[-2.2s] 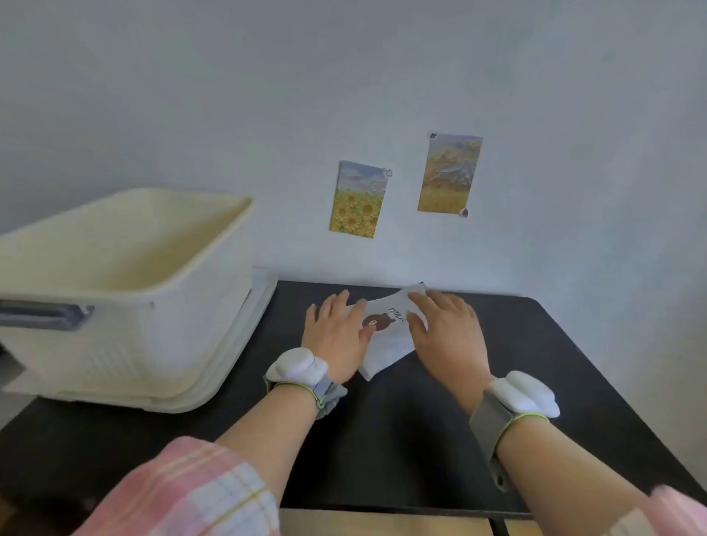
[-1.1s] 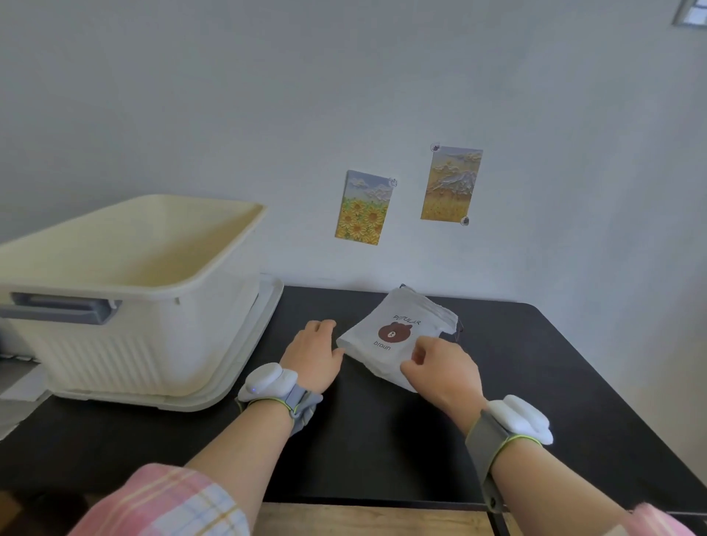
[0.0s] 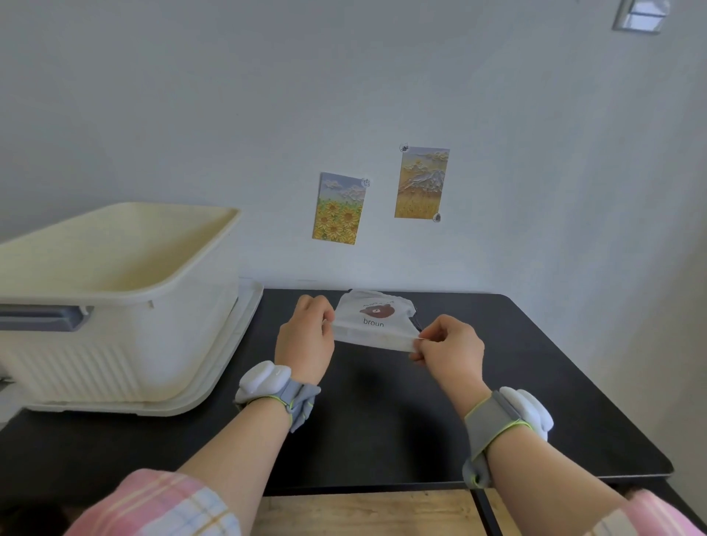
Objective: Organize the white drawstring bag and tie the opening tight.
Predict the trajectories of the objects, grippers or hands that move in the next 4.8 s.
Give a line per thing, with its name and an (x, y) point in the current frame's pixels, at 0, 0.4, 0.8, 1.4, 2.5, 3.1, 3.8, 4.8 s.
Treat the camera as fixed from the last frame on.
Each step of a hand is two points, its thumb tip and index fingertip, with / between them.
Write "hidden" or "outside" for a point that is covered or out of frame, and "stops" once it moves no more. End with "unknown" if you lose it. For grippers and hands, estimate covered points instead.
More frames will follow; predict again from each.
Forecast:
white drawstring bag with bear print: (376, 318) (380, 335) (365, 351) (377, 353) (369, 321) (373, 331) (378, 334) (372, 337)
left hand: (320, 321)/(327, 320) (338, 356)/(341, 351) (340, 331)/(323, 313) (363, 413)/(335, 334) (343, 270)/(351, 276) (360, 263)/(361, 263) (344, 269)/(355, 263) (270, 244)/(287, 252)
right hand: (424, 345)/(420, 340) (413, 365)/(422, 365) (432, 344)/(439, 343) (438, 344)/(434, 349) (419, 302)/(416, 291) (422, 299)/(420, 295) (430, 298)/(424, 297) (473, 284)/(465, 284)

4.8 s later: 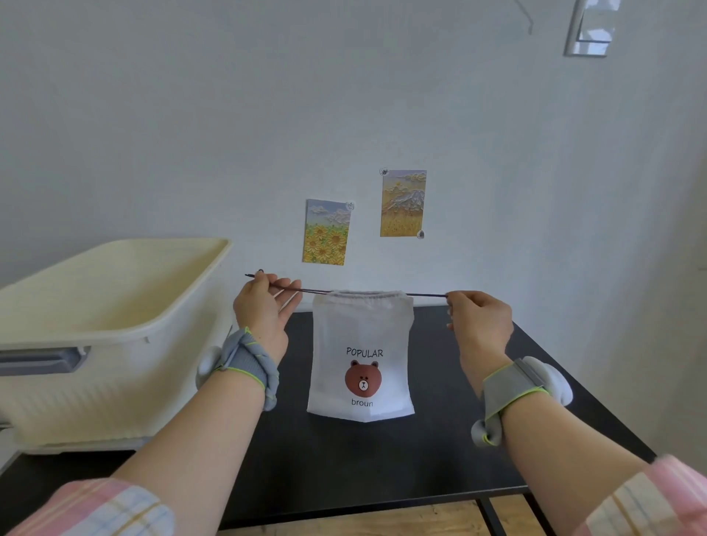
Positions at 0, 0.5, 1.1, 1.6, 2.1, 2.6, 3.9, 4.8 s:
white drawstring bag with bear print: (362, 356) (354, 356) (358, 360) (353, 356) (349, 350) (353, 350) (344, 361) (372, 357)
left hand: (260, 273)/(276, 279) (236, 266)/(250, 270) (342, 307)/(339, 312) (329, 300)/(329, 300) (317, 283)/(315, 294) (287, 306)/(305, 306) (365, 265)/(370, 279) (378, 243)/(378, 262)
right hand: (455, 298)/(447, 299) (481, 300)/(466, 286) (441, 317)/(431, 316) (391, 307)/(387, 301) (408, 297)/(404, 301) (409, 292)/(405, 292) (429, 268)/(421, 260) (442, 265)/(432, 252)

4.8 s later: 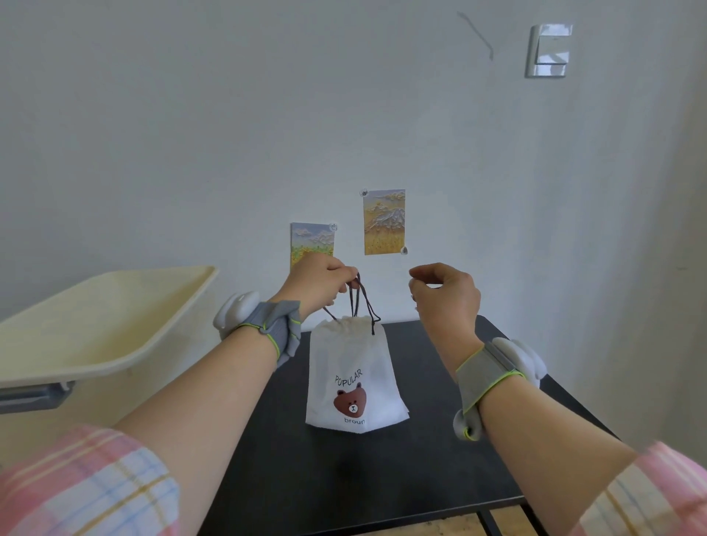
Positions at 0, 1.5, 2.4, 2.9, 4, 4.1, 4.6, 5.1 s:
white drawstring bag with bear print: (353, 376) (334, 378) (336, 377) (338, 372) (336, 375) (333, 377) (330, 386) (308, 398)
left hand: (354, 264)/(356, 281) (348, 291)/(353, 290) (336, 294)/(351, 275) (346, 281)/(349, 281) (263, 287)/(267, 280) (257, 293)/(260, 285) (255, 302)/(255, 289) (266, 294)/(268, 290)
right hand: (417, 282)/(407, 270) (399, 290)/(391, 293) (398, 292)/(390, 294) (401, 292)/(393, 295) (435, 318)/(422, 322) (443, 327)/(428, 333) (444, 337)/(433, 345) (294, 330)/(322, 320)

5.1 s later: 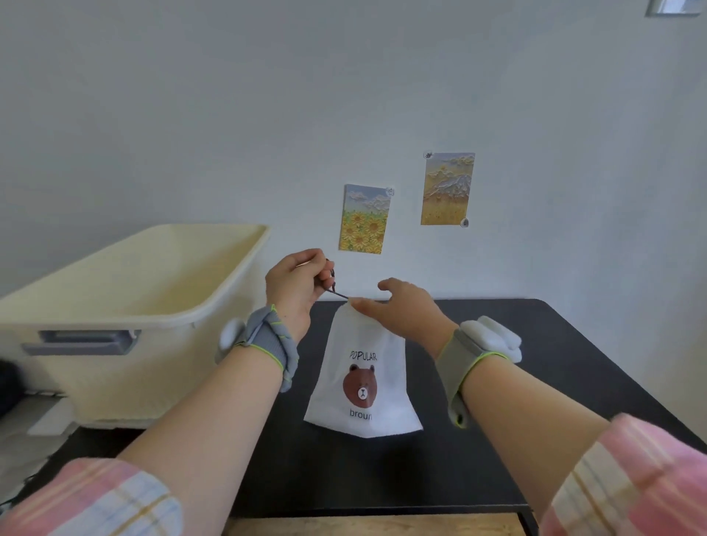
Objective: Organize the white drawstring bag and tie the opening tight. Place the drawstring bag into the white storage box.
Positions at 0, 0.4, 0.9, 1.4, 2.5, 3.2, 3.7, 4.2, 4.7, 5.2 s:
white drawstring bag with bear print: (362, 370) (385, 381) (421, 378) (418, 380) (175, 182) (144, 247) (304, 274) (376, 296) (406, 323) (406, 323)
white plastic storage box: (144, 324) (144, 324) (144, 324) (144, 324) (146, 328) (182, 315) (338, 295) (432, 317) (418, 305) (409, 289)
left hand: (323, 258)/(325, 254) (407, 339)/(370, 318) (424, 414)/(381, 346) (407, 361)/(370, 323) (40, 292)/outside (16, 249)/(32, 251) (222, 190)/(231, 184) (314, 216)/(325, 212) (304, 209)/(315, 207) (295, 232)/(291, 226)
right hand: (351, 298)/(377, 290) (415, 321)/(423, 342) (467, 343)/(472, 355) (455, 349)/(468, 366) (189, 126)/(195, 124) (175, 185)/(174, 182) (325, 215)/(323, 212) (419, 267)/(413, 261) (484, 254)/(472, 238) (538, 277)/(522, 285)

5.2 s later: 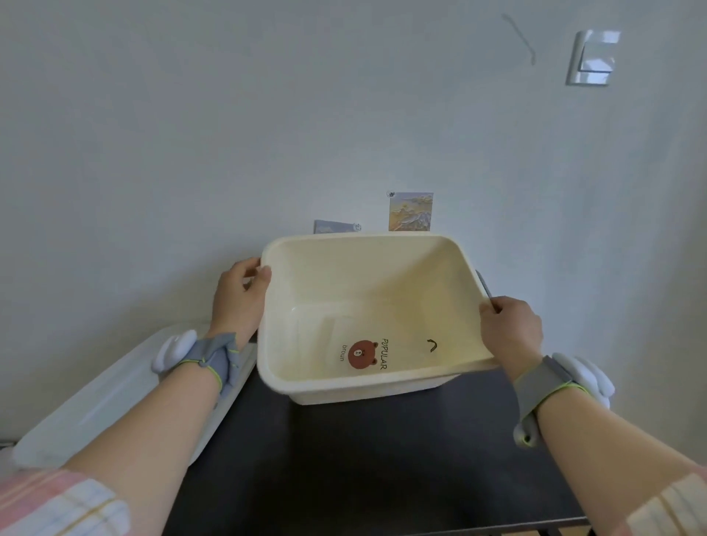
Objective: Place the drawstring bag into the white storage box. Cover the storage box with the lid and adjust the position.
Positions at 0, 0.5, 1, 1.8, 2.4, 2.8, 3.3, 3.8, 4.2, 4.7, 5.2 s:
white plastic storage box: (373, 320) (369, 349) (370, 360) stops
white box lid with gray handle: (122, 396) (122, 396) (122, 396) (178, 386) (145, 344) (135, 257) (238, 180) (370, 276) (372, 296) stops
left hand: (266, 267)/(263, 261) (267, 295)/(273, 292) (227, 279)/(226, 269) (69, 405)/(71, 378) outside outside (125, 257)/(121, 280) (272, 292)/(267, 312) (280, 308)/(270, 329) (278, 296)/(261, 295) (273, 301)/(274, 303)
right hand: (490, 306)/(478, 314) (486, 312)/(471, 312) (420, 272)/(409, 254) (157, 465)/(156, 459) (146, 369)/(123, 347) (178, 242)/(173, 208) (363, 193)/(372, 164) (505, 283)/(500, 275) (496, 327)/(501, 322) (473, 302)/(481, 299) (473, 308)/(476, 310)

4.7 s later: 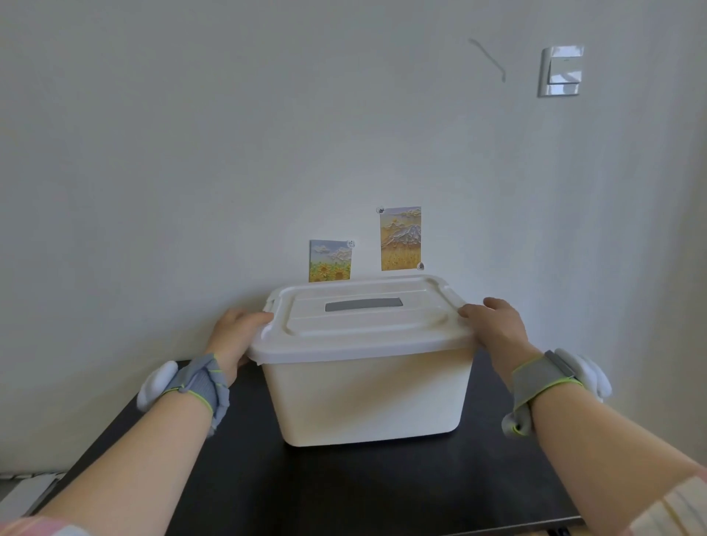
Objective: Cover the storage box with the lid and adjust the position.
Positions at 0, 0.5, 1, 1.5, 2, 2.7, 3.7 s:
white plastic storage box: (367, 374) (367, 374) (367, 374) (367, 371) (367, 372) (350, 374) (196, 359)
white box lid with gray handle: (365, 313) (364, 312) (365, 312) (365, 311) (365, 312) (348, 310) (195, 307)
left hand: (274, 314)/(259, 314) (271, 319)/(271, 321) (271, 316)/(268, 325) (288, 323)/(277, 328) (284, 322)/(274, 324) (266, 331)/(258, 335) (87, 326)/(98, 326)
right hand: (458, 308)/(468, 305) (460, 314)/(462, 316) (471, 314)/(476, 294) (464, 318)/(460, 318) (466, 310)/(468, 303) (444, 314)/(450, 328) (280, 309)/(282, 310)

